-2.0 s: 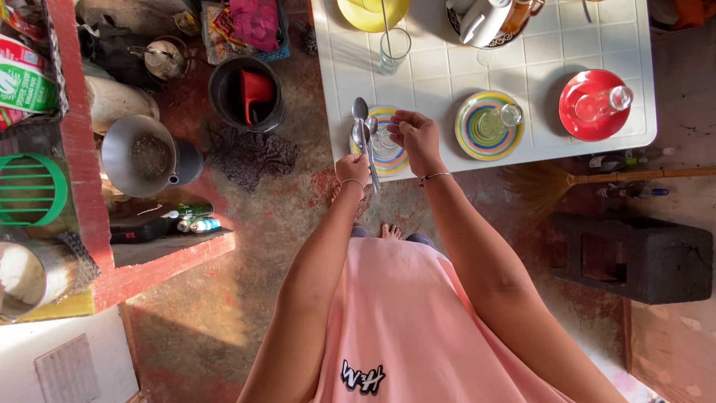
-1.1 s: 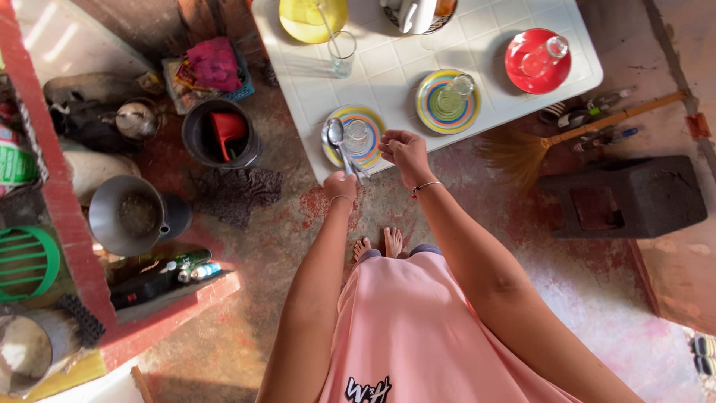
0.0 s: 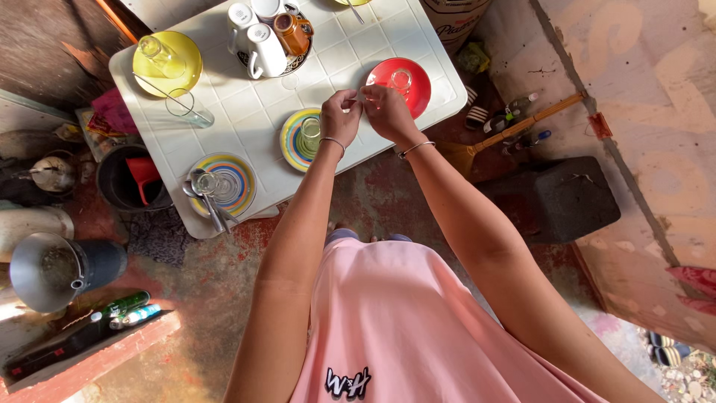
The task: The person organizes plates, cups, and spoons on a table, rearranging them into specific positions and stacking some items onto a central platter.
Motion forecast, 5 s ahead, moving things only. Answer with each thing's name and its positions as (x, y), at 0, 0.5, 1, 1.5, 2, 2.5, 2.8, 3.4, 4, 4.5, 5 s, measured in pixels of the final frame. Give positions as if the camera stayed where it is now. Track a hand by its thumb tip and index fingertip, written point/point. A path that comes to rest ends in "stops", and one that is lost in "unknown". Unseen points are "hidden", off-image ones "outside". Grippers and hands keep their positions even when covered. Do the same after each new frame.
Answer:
long metal spoon: (355, 10) (355, 10) (333, 5) outside (344, 19) (318, 107) (256, 164) (187, 216) (186, 210) (172, 212) hidden
left hand: (358, 102)/(354, 92) (363, 45)/(357, 48) (353, 40)/(345, 48) (346, 24)/(349, 27) (352, 68)/(358, 68) (314, 150)/(317, 152) (261, 199)/(253, 190) (201, 240)/(199, 235) (212, 237)/(195, 226) (192, 235)/(180, 227) (251, 155)/(243, 141)
right hand: (366, 103)/(364, 90) (393, 38)/(391, 27) (389, 16)/(387, 17) (385, 14)/(382, 16) (371, 30)/outside (321, 93)/(321, 101) (260, 155)/(261, 162) (205, 211)/(205, 209) (216, 202)/(217, 201) (234, 194)/(235, 191) (321, 120)/(322, 118)

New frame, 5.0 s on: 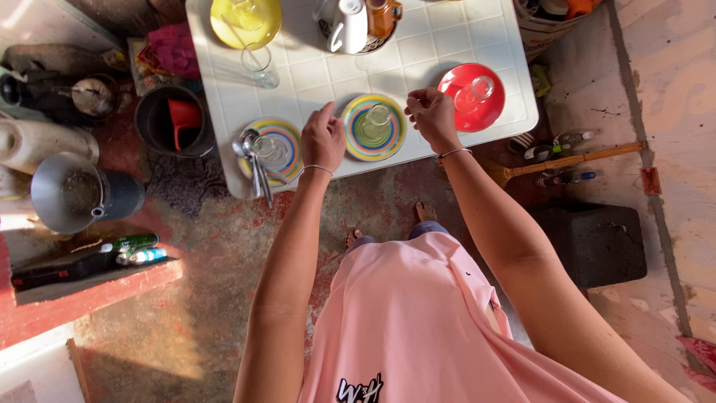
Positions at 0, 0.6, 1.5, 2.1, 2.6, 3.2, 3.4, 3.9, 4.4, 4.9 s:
clear drinking glass: (474, 93) (468, 89) (467, 65) (482, 80) (472, 85) stops
clear drinking glass: (375, 122) (375, 122) (375, 122) (375, 122) (375, 122) (367, 113) (368, 118) (376, 106) (381, 100) (367, 122)
left hand: (339, 119)/(334, 103) (449, 90)/(435, 67) (498, 72)/(466, 49) (462, 105)/(428, 63) (444, 115)/(410, 80) (399, 116)/(385, 78) (392, 123)/(382, 86) (381, 109)/(369, 87) (360, 118)/(338, 110) (342, 124)/(322, 118)
right hand: (410, 100)/(410, 98) (465, 100)/(473, 59) (515, 60)/(513, 28) (482, 90)/(494, 41) (471, 95)/(481, 47) (431, 94)/(445, 49) (426, 104)/(434, 70) (414, 101)/(426, 80) (376, 112)/(393, 77) (368, 132)/(371, 96)

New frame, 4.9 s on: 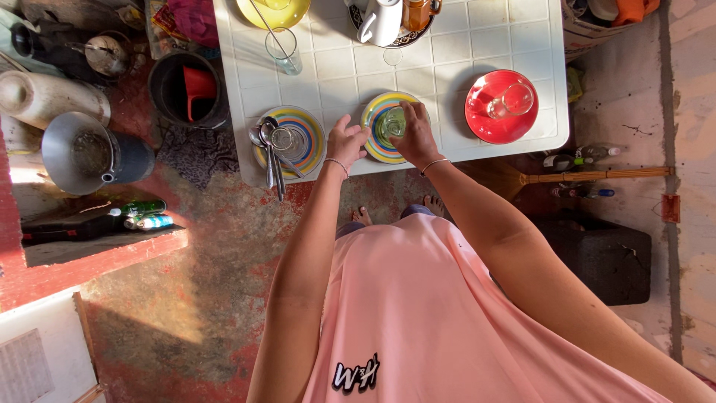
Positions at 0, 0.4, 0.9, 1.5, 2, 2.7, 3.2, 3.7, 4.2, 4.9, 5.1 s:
left hand: (367, 128)/(346, 117) (366, 122)/(344, 108) (400, 91)/(379, 66) (445, 14)/outside outside outside outside outside (446, 4)/outside outside outside
right hand: (393, 137)/(401, 100) (391, 136)/(400, 98) (413, 90)/(442, 50) outside outside outside outside outside outside outside outside

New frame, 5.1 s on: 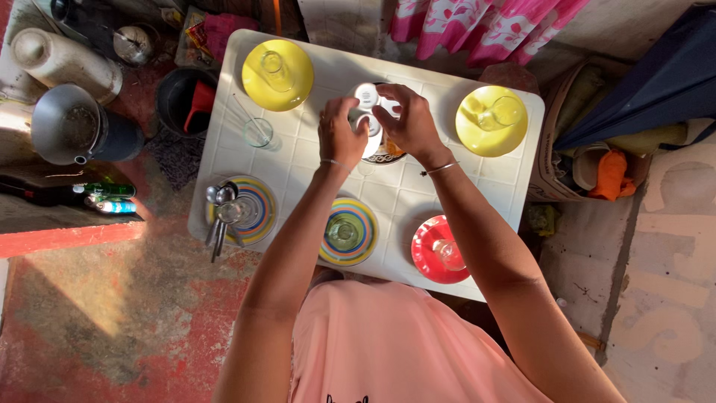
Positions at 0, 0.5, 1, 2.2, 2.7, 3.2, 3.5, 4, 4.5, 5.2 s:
clear drinking glass: (275, 69) (280, 62) (289, 67) (257, 16) (282, 52) (284, 59) stops
bluish glass with a straw: (262, 134) (262, 134) (262, 134) (262, 134) (262, 134) (262, 134) (262, 134) (264, 121) (287, 129) (279, 145)
left hand: (366, 120)/(356, 102) (281, 58)/(268, 39) (279, 80)/(268, 32) (212, 11)/(228, 10) (226, 92)/(218, 79) (222, 94)/(213, 80) (224, 97)/(216, 84) (236, 116)/(231, 95) (238, 133)/(236, 108) (220, 179)/(215, 155)
right hand: (375, 110)/(379, 88) (299, 87)/(309, 67) (286, 82)/(299, 72) (207, 9)/outside (260, 59)/(257, 19) (264, 66)/(260, 27) (261, 72)/(259, 23) (257, 131)/(268, 86) (273, 142)/(295, 113) (277, 153)/(303, 120)

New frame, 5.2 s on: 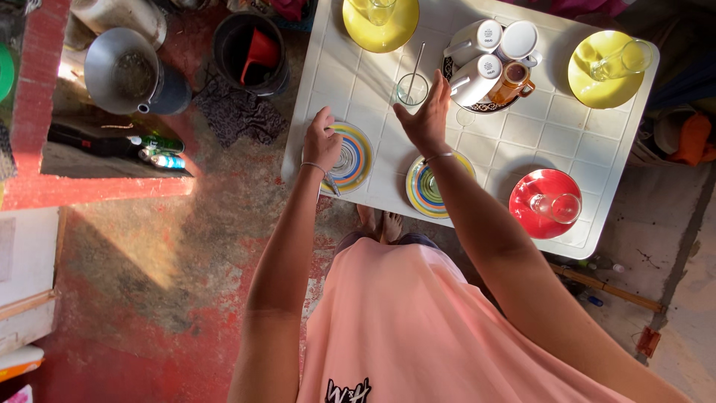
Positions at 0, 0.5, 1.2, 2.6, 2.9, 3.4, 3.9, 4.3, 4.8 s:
bunch of metal spoons: (330, 179) (326, 150) (332, 149) (335, 141) (326, 132) (319, 117) (334, 117) (397, 129) (423, 142)
clear drinking glass: (339, 157) (334, 163) (356, 162) (349, 158) (343, 158) (347, 157) (340, 163) stops
left hand: (334, 133)/(327, 107) (319, 166)/(313, 143) (330, 175)/(306, 159) (322, 157)/(316, 155) (309, 146)/(306, 146) (302, 136)/(300, 141) (320, 142)/(314, 149) (389, 168)/(389, 177) (429, 197)/(424, 205)
right hand: (397, 108)/(437, 72) (335, 188)/(340, 147) (332, 171)/(355, 154) (360, 150)/(338, 154) (357, 149)/(333, 158) (357, 150)/(336, 157) (375, 163)/(366, 173) (390, 179)/(383, 174) (418, 227)/(416, 220)

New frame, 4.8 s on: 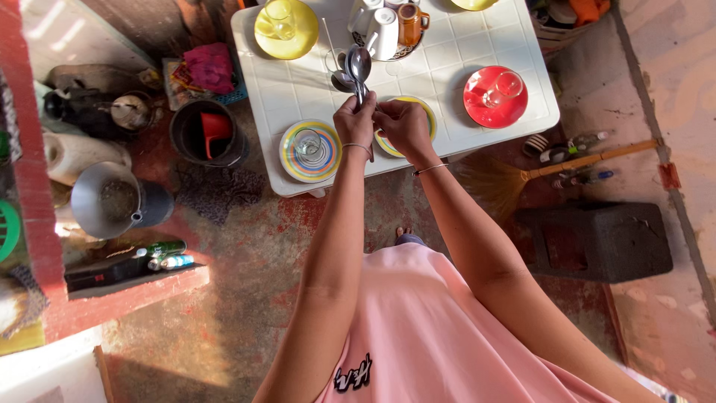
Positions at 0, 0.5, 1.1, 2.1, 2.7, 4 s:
bunch of metal spoons: (357, 90) (306, 131) (239, 167) (269, 153) (351, 118) (371, 130)
metal spoon: hidden (333, 104) (313, 144) (313, 153) (306, 143) (306, 143)
metal spoon: hidden hidden hidden hidden (362, 109) (401, 120)
left hand: (371, 93)/(373, 105) (321, 130)/(327, 135) (249, 163)/(256, 159) (283, 147)/(285, 148) (363, 115)/(364, 115) (382, 123)/(385, 120)
right hand: (373, 111)/(371, 110) (346, 132)/(347, 137) (325, 146)/(320, 147) (312, 154)/(319, 147) (369, 132)/(369, 134) (406, 123)/(408, 123)

